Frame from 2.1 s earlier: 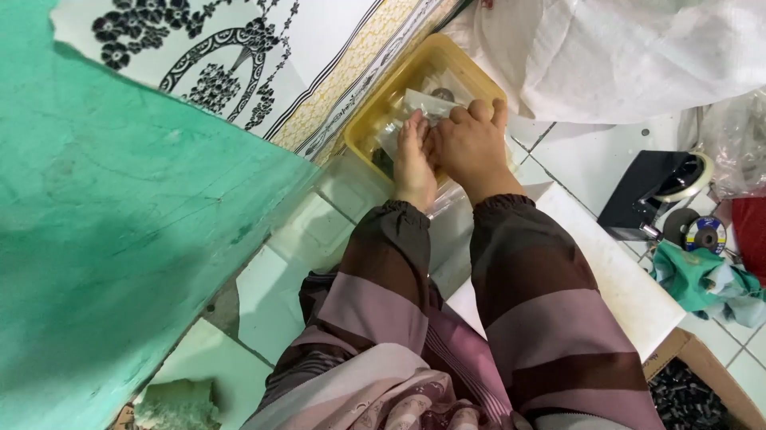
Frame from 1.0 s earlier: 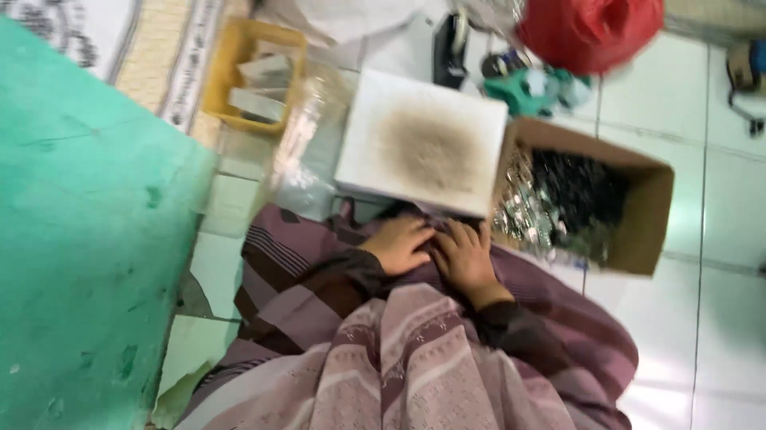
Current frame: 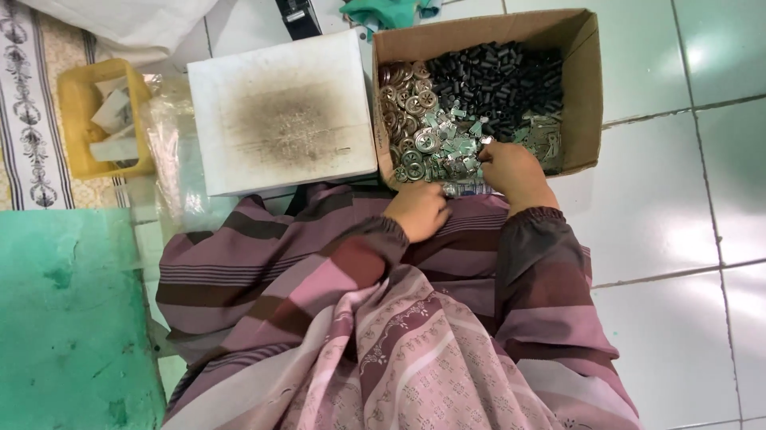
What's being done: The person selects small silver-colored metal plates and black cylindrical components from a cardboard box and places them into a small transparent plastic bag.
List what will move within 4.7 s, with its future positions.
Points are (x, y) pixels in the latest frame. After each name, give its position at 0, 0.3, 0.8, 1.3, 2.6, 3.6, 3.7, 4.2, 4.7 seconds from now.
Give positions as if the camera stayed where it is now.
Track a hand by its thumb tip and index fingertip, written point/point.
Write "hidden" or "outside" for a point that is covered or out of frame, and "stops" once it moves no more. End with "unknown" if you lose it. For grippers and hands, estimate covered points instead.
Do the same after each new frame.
left hand: (449, 212)/(435, 215) (445, 172)/(449, 172) (441, 160)/(444, 157) (448, 152)/(445, 155) (312, 130)/(309, 133) (445, 145)/(440, 155) (446, 146)/(442, 156) (452, 137)/(453, 137) (455, 143)/(452, 144)
right hand: (487, 164)/(482, 157) (475, 155)/(473, 144) (467, 154)/(464, 143) (473, 149)/(471, 154) (335, 125)/(338, 120) (484, 142)/(479, 139) (477, 144)/(472, 142) (475, 149)/(480, 145) (474, 147)/(477, 148)

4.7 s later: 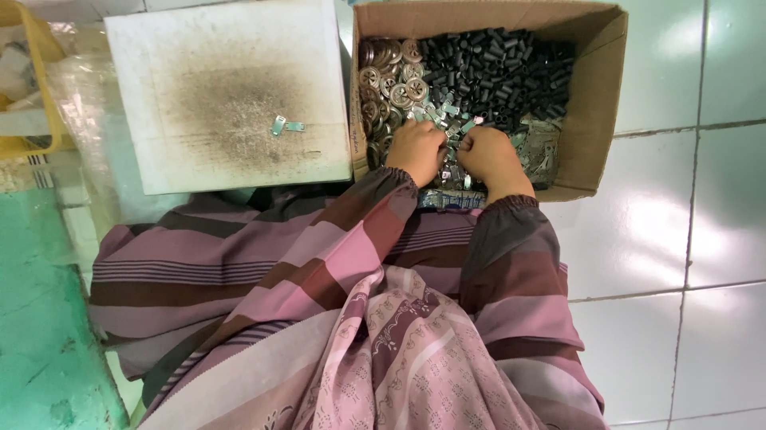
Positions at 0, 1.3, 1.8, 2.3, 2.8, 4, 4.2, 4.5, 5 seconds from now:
small silver metal plate: hidden hidden hidden hidden hidden (355, 159) (284, 144) (243, 132) (253, 122)
small silver metal plate: hidden hidden hidden hidden hidden (350, 168) (294, 151) (271, 127) (271, 130)
left hand: (442, 147)/(438, 148) (279, 125)/(276, 120) (370, 167)/(369, 168) (429, 157)/(424, 171) (426, 160)/(424, 166) (346, 170)/(347, 159) (267, 158)/(266, 143) (221, 153)/(225, 143) (246, 152)/(245, 136)
right hand: (463, 154)/(466, 155) (309, 130)/(311, 127) (427, 172)/(426, 162) (459, 151)/(461, 140) (454, 156)/(461, 153) (350, 171)/(353, 166) (299, 155)/(302, 152) (279, 125)/(279, 119) (287, 117)/(276, 107)

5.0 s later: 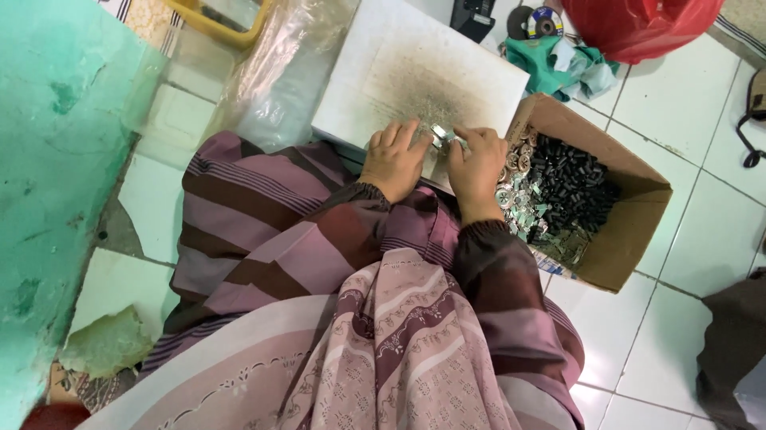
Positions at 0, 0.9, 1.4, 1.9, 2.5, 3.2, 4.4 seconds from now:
small silver metal plate: (427, 129) (442, 136) stops
small silver metal plate: hidden hidden hidden hidden (533, 223) (440, 144) (453, 145)
small silver metal plate: hidden hidden hidden hidden (542, 227) (451, 160) (459, 158)
left hand: (423, 149)/(429, 138) (511, 257)/(494, 257) (502, 225)/(496, 228) (502, 224)/(498, 228) (522, 226)/(522, 226) (429, 152)/(433, 151) (529, 225)/(525, 224)
right hand: (455, 141)/(456, 130) (526, 251)/(521, 247) (528, 230)/(528, 223) (517, 227)/(519, 227) (545, 234)/(540, 225) (458, 165)/(455, 163) (549, 238)/(548, 233)

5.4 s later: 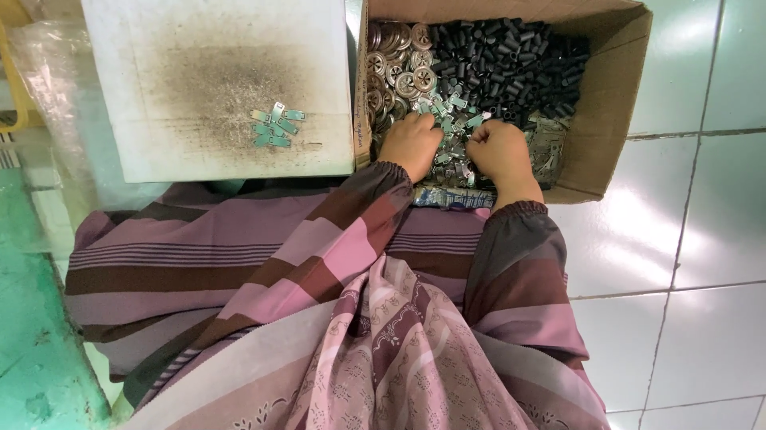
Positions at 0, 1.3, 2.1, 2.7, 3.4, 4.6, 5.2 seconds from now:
small silver metal plate: hidden hidden (430, 152) (258, 122) (250, 106) (240, 124) (240, 124)
small silver metal plate: hidden hidden (435, 157) (264, 122) (258, 103) (247, 108) (247, 108)
left hand: (427, 139)/(429, 145) (438, 141)/(441, 141) (426, 159)/(436, 147) (253, 132)/(243, 116) (237, 115)/(233, 107) (424, 164)/(424, 176) (445, 164)/(446, 155)
right hand: (474, 146)/(475, 149) (473, 144)/(474, 144) (439, 159)/(440, 146) (268, 121)/(267, 117) (267, 104)/(255, 93) (448, 144)/(454, 140) (470, 130)/(472, 131)

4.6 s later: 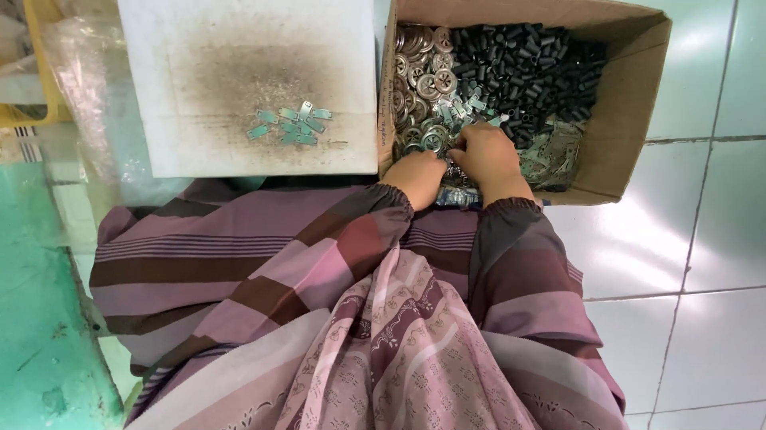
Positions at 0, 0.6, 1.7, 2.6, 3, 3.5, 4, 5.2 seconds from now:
small silver metal plate: hidden hidden hidden (450, 165) (298, 137) (277, 120) (273, 118) (283, 128)
small silver metal plate: hidden hidden hidden (476, 140) (349, 135) (295, 117) (313, 122) (311, 138)
left hand: (433, 171)/(432, 183) (453, 171)/(453, 162) (457, 167)/(460, 168) (439, 166)/(440, 162) (286, 146)/(286, 138) (261, 127)/(264, 121) (258, 126)/(260, 114) (453, 180)/(445, 188)
right hand: (456, 152)/(461, 148) (477, 139)/(479, 140) (476, 141)/(475, 139) (479, 149)/(479, 142) (347, 145)/(349, 140) (294, 124)/(287, 120) (305, 128)/(296, 125) (481, 167)/(489, 153)

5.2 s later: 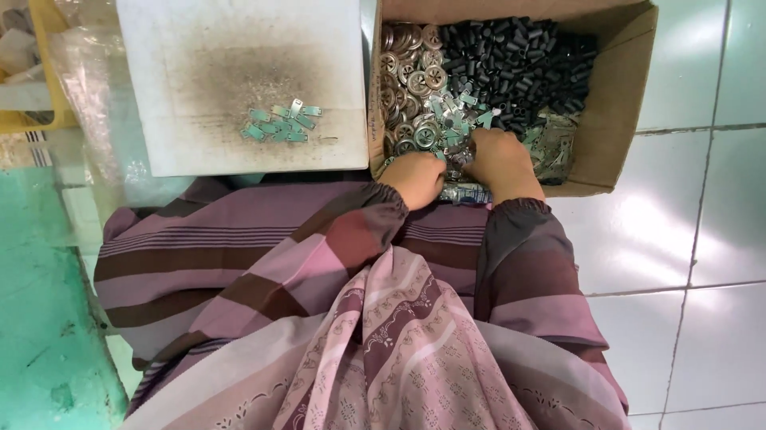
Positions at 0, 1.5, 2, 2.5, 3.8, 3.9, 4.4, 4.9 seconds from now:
left hand: (440, 176)/(433, 184) (433, 153)/(441, 149) (434, 163)/(437, 151) (433, 161)/(435, 154) (427, 169)/(433, 163) stops
right hand: (467, 163)/(475, 149) (481, 148)/(483, 129) (472, 159)/(473, 133) (477, 148)/(483, 135) (448, 144)/(455, 128) (447, 143)/(452, 132) (449, 143)/(453, 128) (457, 135)/(458, 130)

